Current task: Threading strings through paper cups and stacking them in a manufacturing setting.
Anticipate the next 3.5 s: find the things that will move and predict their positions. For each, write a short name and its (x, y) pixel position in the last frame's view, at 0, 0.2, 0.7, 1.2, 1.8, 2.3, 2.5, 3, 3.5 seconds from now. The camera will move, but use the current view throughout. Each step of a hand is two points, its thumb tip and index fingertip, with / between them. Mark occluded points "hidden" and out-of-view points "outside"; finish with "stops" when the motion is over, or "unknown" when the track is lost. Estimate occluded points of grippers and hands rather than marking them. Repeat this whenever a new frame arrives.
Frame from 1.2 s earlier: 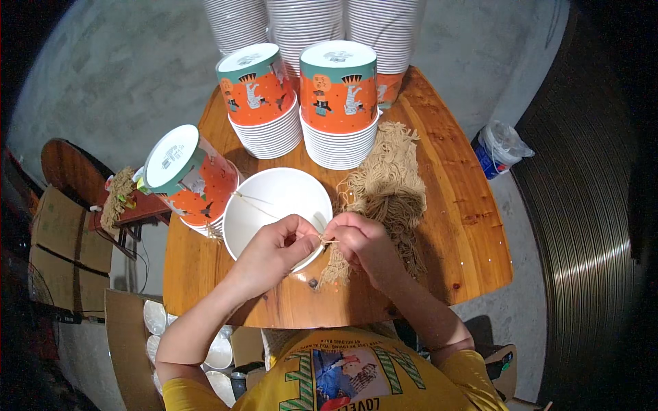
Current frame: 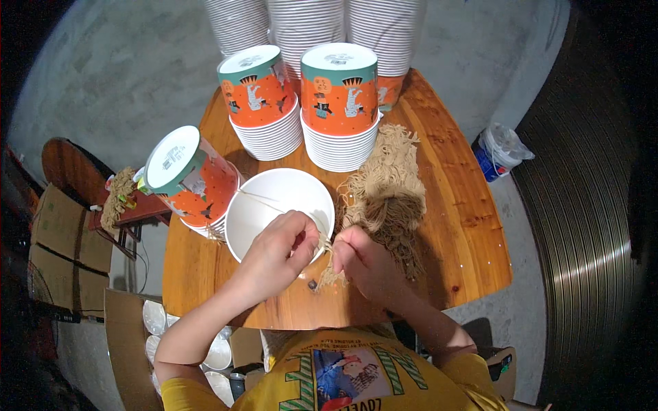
paper cup with white interior: (280, 218) (280, 218) (280, 218) (280, 215) (282, 216) (284, 207) (283, 202) (281, 200) (281, 195)
single tan twine string: (321, 239) (324, 245) (319, 254) (309, 243) (309, 248) (305, 246) (314, 243) (320, 236) (314, 233)
left hand: (314, 243)/(308, 240) (313, 242)/(307, 239) (305, 243)/(305, 237) (281, 286)/(278, 282) (318, 275)/(324, 270) (302, 257)/(312, 254) (296, 253)/(307, 251) (296, 251)/(306, 248) (290, 243)/(297, 242)
right hand: (339, 245)/(338, 256) (338, 254)/(338, 260) (330, 270)/(334, 265) (323, 287)/(328, 278) (323, 304)/(328, 294) (314, 308)/(327, 309) (317, 305)/(323, 299) (327, 278)/(322, 268) (323, 283)/(319, 275)

